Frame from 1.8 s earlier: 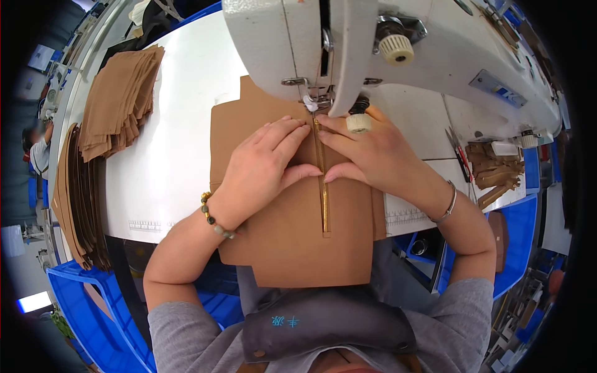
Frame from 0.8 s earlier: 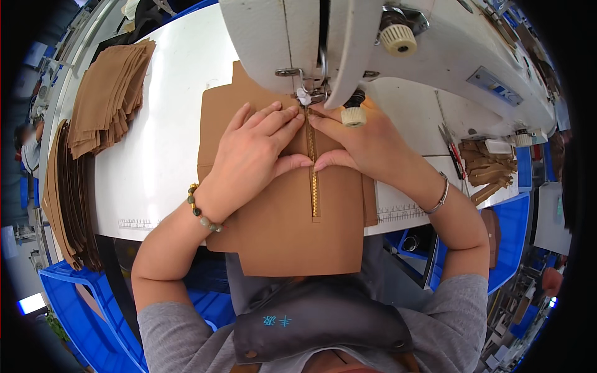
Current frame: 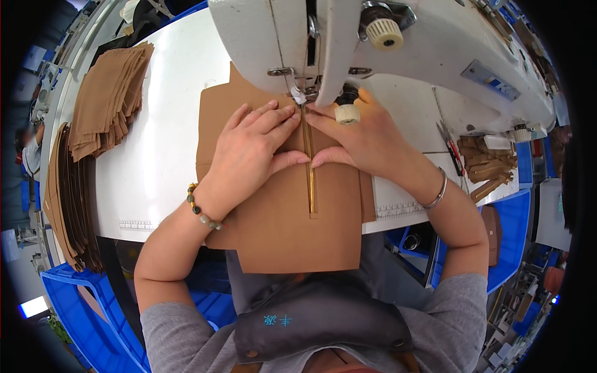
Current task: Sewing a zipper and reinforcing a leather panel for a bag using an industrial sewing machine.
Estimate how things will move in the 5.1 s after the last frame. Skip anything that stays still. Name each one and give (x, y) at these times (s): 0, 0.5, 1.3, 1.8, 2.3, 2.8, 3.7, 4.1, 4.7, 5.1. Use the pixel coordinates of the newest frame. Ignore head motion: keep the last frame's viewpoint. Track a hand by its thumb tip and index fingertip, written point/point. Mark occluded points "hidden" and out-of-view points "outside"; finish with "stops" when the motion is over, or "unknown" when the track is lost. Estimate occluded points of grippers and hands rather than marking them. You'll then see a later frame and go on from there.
left hand: (301, 160)/(295, 114) (300, 177)/(289, 125) (261, 200)/(268, 213) (253, 197)/(262, 207) (256, 198)/(265, 198) (257, 200)/(264, 210) (284, 233)/(284, 206) (298, 253)/(316, 219) stops
right hand: (313, 159)/(318, 122) (318, 141)/(333, 121) (321, 226)/(320, 214) (328, 220)/(325, 214) (331, 221)/(324, 212) (332, 222)/(324, 215) (339, 234)/(332, 224) (336, 245)/(327, 224) (330, 245)/(325, 230) (333, 244)/(327, 232)

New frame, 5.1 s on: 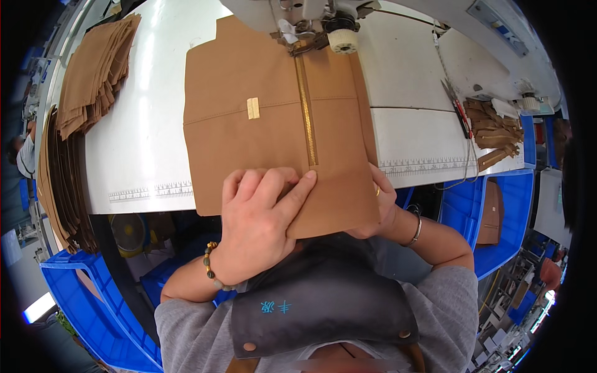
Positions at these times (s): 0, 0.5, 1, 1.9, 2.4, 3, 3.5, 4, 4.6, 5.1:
brown leather panel with gold zipper: (276, 107) (277, 107) (277, 109) (276, 107) (275, 83) (272, 62) (273, 60) (272, 54) (270, 27) (263, 21)
left hand: (292, 212)/(308, 176) (319, 231)/(312, 177) (306, 208)/(312, 178) (304, 180)/(298, 114) (302, 150)/(294, 85) (301, 130)/(291, 79) (302, 159)/(297, 111) (300, 149)/(296, 101) (296, 109)/(289, 69) (299, 110)/(293, 68)
right hand: (332, 207)/(325, 192) (347, 211)/(342, 195) (332, 186)/(328, 171) (325, 187)/(320, 143) (319, 160)/(311, 99) (316, 144)/(310, 97) (321, 147)/(318, 117) (318, 139)/(315, 108) (313, 108)/(311, 75) (315, 105)/(314, 69)

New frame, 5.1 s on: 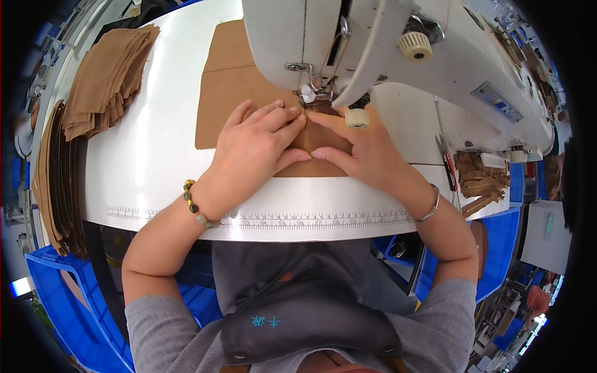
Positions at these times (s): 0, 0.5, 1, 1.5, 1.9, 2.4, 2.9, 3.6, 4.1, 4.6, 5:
brown leather panel with gold zipper: (280, 65) (279, 66) (280, 63) (282, 61) (281, 59) (352, 104) (351, 103) (360, 104) (381, 118) (381, 112) (372, 116)
left hand: (302, 157)/(301, 116) (303, 155)/(304, 119) (304, 148)/(304, 111) (303, 146)/(303, 110) (303, 143)/(301, 111) (298, 148)/(297, 114) (301, 158)/(297, 123) (320, 141)/(337, 118) (346, 148)/(362, 123) (298, 157)/(323, 127) (287, 133)/(300, 135)
right hand: (318, 153)/(321, 119) (317, 156)/(315, 119) (317, 148)/(316, 112) (317, 148)/(315, 111) (328, 130)/(331, 109) (311, 183)/(316, 154) (554, 142)/(556, 143) (541, 154)/(538, 148) (377, 227)/(375, 213) (393, 150)/(398, 131) (377, 198)/(383, 159)

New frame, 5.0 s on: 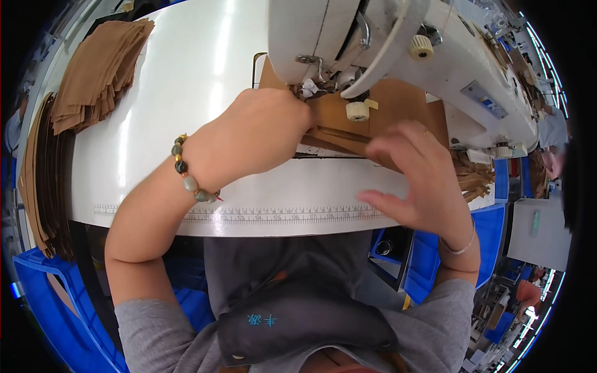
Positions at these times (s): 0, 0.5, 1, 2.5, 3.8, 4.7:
brown leather panel with gold zipper: (364, 114) (352, 107) (352, 97) (351, 102) (333, 95) (348, 100)
left hand: (282, 129)/(293, 131) (277, 213)/(289, 200) (292, 82)/(296, 57) (292, 144)/(295, 116) (301, 140)/(302, 112) (293, 140)/(298, 113)
right hand: (371, 191)/(377, 153) (328, 146)/(330, 124) (327, 134)/(326, 122) (320, 181)/(333, 113) (543, 138)/(537, 142) (406, 139)/(408, 127)

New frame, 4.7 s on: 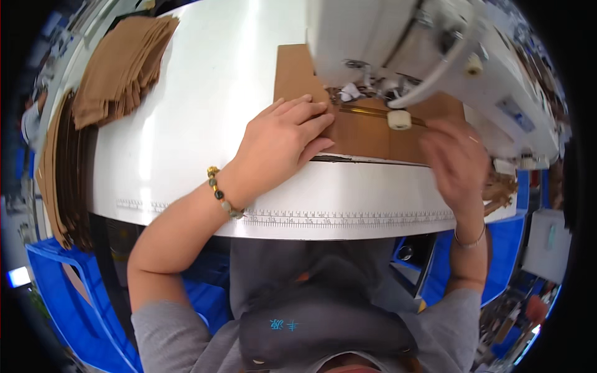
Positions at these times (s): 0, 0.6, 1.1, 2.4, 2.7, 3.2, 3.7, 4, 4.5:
brown leather panel with gold zipper: (382, 104) (377, 105) (379, 105) (386, 151) (368, 165) (357, 170) (364, 174) stops
left hand: (327, 142)/(331, 115) (321, 139)/(325, 116) (319, 135)/(321, 114) (316, 135)/(318, 117) (313, 139)/(315, 119) (316, 149)/(316, 118) (317, 164)/(320, 121) (319, 168)/(321, 119) (321, 169)/(331, 123)
right hand: (438, 146)/(440, 135) (346, 137)/(350, 115) (344, 137)/(348, 112) (346, 153)/(352, 136) (343, 161)/(344, 130) (334, 166)/(349, 125) (338, 179)/(346, 125) (331, 183)/(344, 125) (331, 180)/(344, 125)

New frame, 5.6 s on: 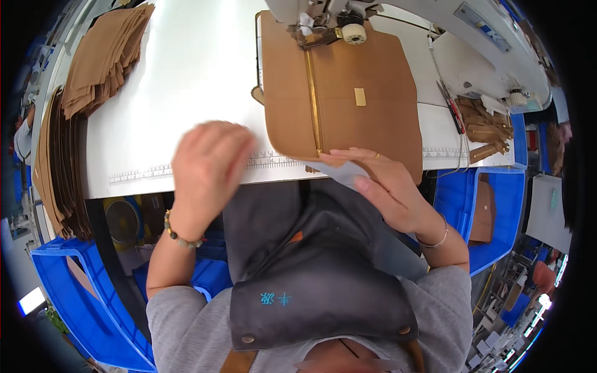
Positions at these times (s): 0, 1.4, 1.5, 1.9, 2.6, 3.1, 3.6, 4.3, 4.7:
brown leather panel with gold zipper: (343, 98) (350, 99) (350, 99) (349, 101) (341, 102) (342, 103) (342, 103) (337, 70) (341, 69)
left hand: (246, 141)/(247, 127) (317, 180)/(313, 164) (317, 181)/(314, 163) (307, 190)/(315, 162) (249, 165)/(261, 140) (300, 164)/(300, 108) (306, 166)/(307, 105) (304, 115)/(299, 62) (304, 110)/(299, 58)
right hand: (355, 182)/(335, 155) (381, 157)/(383, 138) (384, 147)/(384, 129) (396, 106)/(396, 91) (318, 192)/(314, 153) (321, 165)/(320, 116) (324, 165)/(320, 107) (314, 120)/(314, 73) (308, 117)/(311, 66)

